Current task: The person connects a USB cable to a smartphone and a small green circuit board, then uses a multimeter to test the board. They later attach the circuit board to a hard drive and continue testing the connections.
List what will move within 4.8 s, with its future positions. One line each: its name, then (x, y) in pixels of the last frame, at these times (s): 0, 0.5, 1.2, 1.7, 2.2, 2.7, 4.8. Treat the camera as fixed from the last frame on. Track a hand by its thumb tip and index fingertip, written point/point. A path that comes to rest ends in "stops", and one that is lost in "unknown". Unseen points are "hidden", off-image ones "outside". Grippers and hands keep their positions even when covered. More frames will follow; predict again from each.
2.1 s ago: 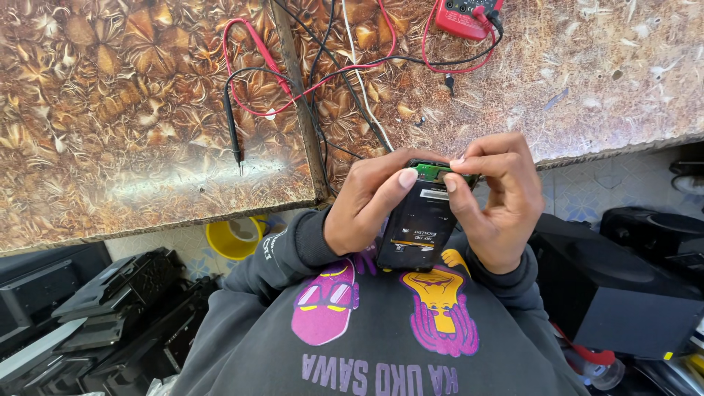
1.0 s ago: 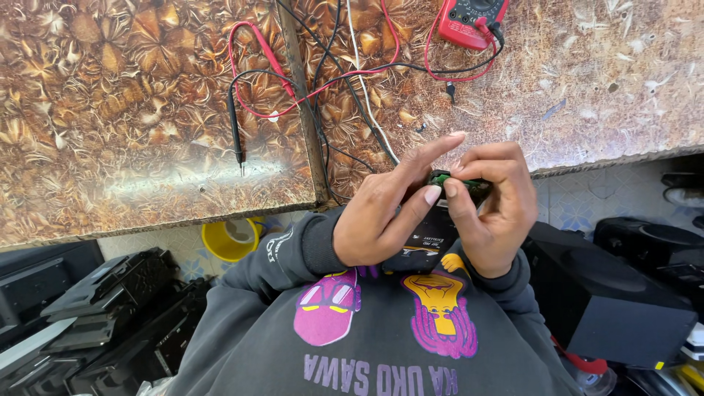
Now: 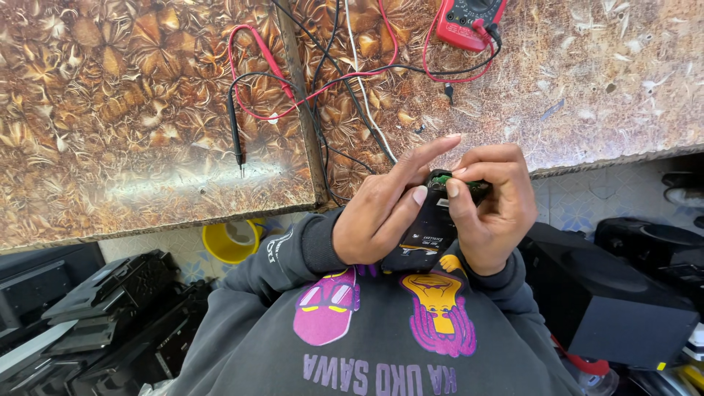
opened black smartphone with green circuit board: (428, 225) (425, 228) (414, 230) (425, 211) (412, 187) (401, 197) (189, 219)
left hand: (424, 195)/(452, 144) (422, 194)/(453, 145) (419, 188)/(452, 150) (429, 192)/(443, 179) (408, 151)/(414, 152) (395, 171)/(402, 155) (160, 223)/(169, 205)
right hand: (458, 180)/(461, 184) (457, 183)/(460, 176) (442, 182)/(451, 175) (571, 168)/(553, 158) (598, 182)/(580, 181) (513, 118)/(513, 114) unknown

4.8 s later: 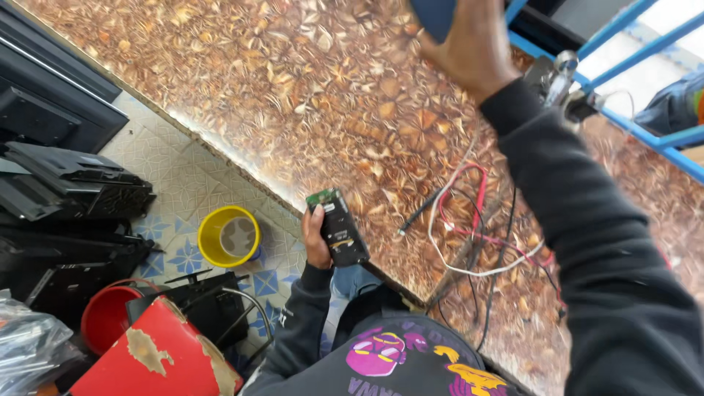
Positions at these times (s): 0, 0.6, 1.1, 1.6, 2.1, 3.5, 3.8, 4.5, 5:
opened black smartphone with green circuit board: (339, 228) (332, 224) (334, 224) (336, 225) (334, 223) (364, 222) (524, 328) (580, 381) (564, 373)
smartphone in teal case: hidden outside outside (343, 70) (365, 3) hidden hidden hidden hidden
white charging cable: hidden (441, 240) (437, 214) (413, 185) (427, 198) (572, 206) stops
left hand: (323, 213)/(334, 207) (316, 213)/(329, 212) (319, 213)/(332, 210) (321, 211)/(333, 210) (320, 211)/(333, 206) (356, 207)/(365, 194) (550, 315)/(549, 318) outside/(605, 384) (579, 375)/(587, 367)

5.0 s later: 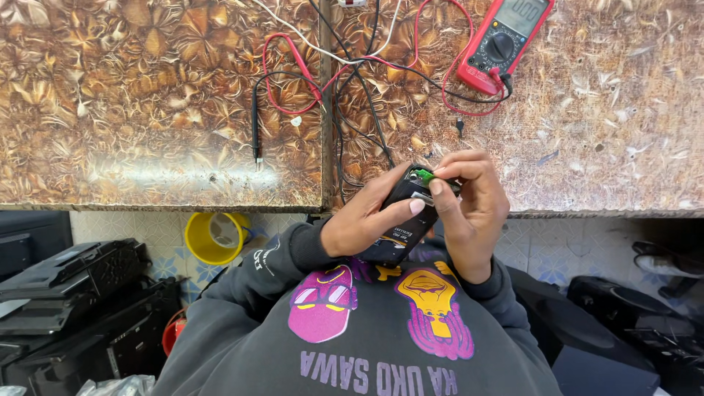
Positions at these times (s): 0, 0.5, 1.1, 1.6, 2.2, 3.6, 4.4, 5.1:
opened black smartphone with green circuit board: (405, 219) (403, 208) (402, 207) (402, 209) (397, 209) (393, 209) stops
left hand: (421, 210)/(435, 194) (392, 187)/(396, 165) (398, 186)/(406, 160) (401, 186)/(414, 161) (392, 188)/(404, 162) (394, 178)/(397, 162) (400, 173)/(405, 151) (399, 167)/(397, 159)
right hand: (437, 184)/(442, 179) (432, 176)/(436, 173) (426, 170)/(434, 168) (435, 170)/(441, 171) (423, 180)/(432, 179) (415, 175)/(423, 174) (416, 169)/(421, 166) (445, 174)/(424, 160)

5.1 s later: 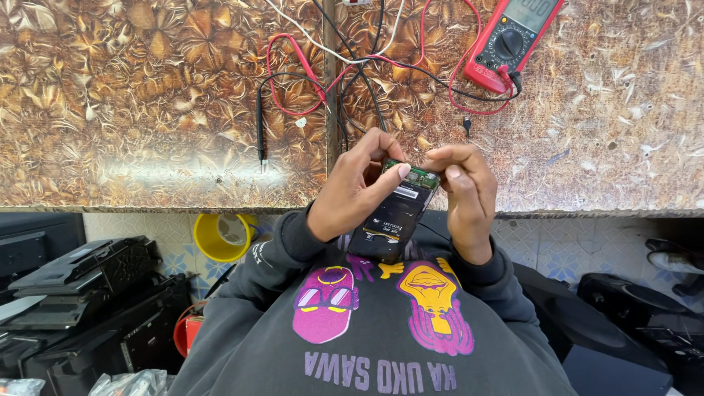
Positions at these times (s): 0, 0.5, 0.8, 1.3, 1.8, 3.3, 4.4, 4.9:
opened black smartphone with green circuit board: (396, 211) (394, 212) (395, 212) (402, 211) (400, 211) (398, 215) (409, 223) (422, 220)
left hand: (405, 171)/(404, 163) (402, 172)/(400, 165) (406, 175)/(403, 167) (412, 184)/(412, 167) (410, 186)/(410, 168) (396, 180)/(418, 176) (407, 198)/(424, 190) (420, 216)/(429, 213)
right hand: (453, 178)/(432, 164) (447, 184)/(429, 170) (439, 191)/(425, 170) (450, 188)/(424, 169) (439, 197)/(422, 172) (435, 191)/(416, 178) (429, 193)/(432, 186) (434, 208)/(429, 196)

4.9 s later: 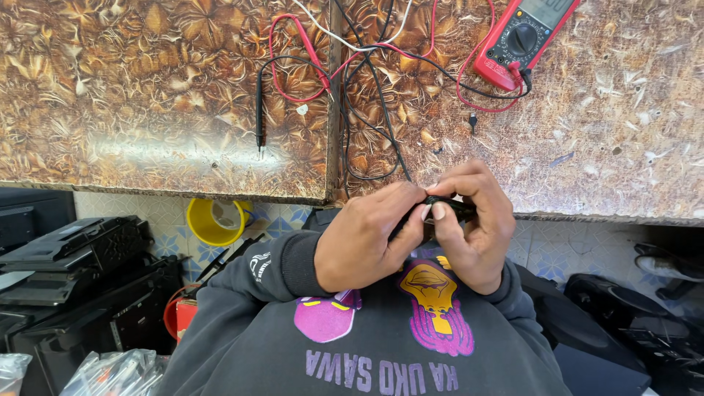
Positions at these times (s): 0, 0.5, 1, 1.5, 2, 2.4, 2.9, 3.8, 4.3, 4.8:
opened black smartphone with green circuit board: (427, 220) (428, 220) (429, 221) (430, 221) (427, 219) (426, 217) (427, 217) (429, 215) (434, 214) (454, 217)
left hand: (425, 217)/(434, 213) (422, 219)/(434, 216) (420, 222)/(438, 216) (424, 223)/(436, 220) (421, 221)/(435, 217) (423, 221)/(435, 215) (425, 221)/(433, 216) (421, 222)/(436, 215) (427, 221)/(435, 220) (448, 234)/(434, 235)
right hand: (440, 209)/(435, 196) (439, 211)/(436, 199) (438, 212)/(437, 200) (444, 217)/(439, 203) (440, 213)/(436, 202) (440, 215)/(436, 200) (442, 215)/(436, 201) (442, 213)/(438, 202) (445, 215)/(443, 202) (466, 226)/(462, 214)

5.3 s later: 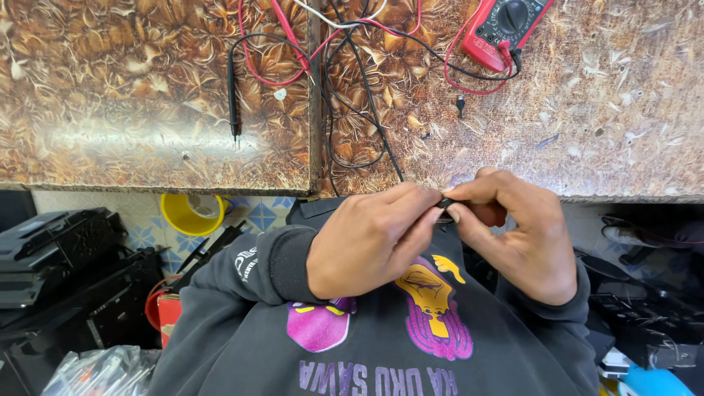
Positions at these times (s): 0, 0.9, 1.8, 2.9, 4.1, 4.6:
opened black smartphone with green circuit board: (443, 206) (403, 201) (409, 201) (406, 196) (413, 201) (413, 202)
left hand: (436, 223)/(433, 218) (425, 178)/(414, 168) (430, 192)/(426, 179) (427, 199)/(413, 173) (429, 209)/(420, 188) (429, 210)/(422, 192)
right hand: (457, 213)/(452, 203) (454, 186)/(436, 168) (447, 192)/(429, 172) (450, 193)/(433, 168) (453, 200)/(438, 180) (452, 201)/(436, 184)

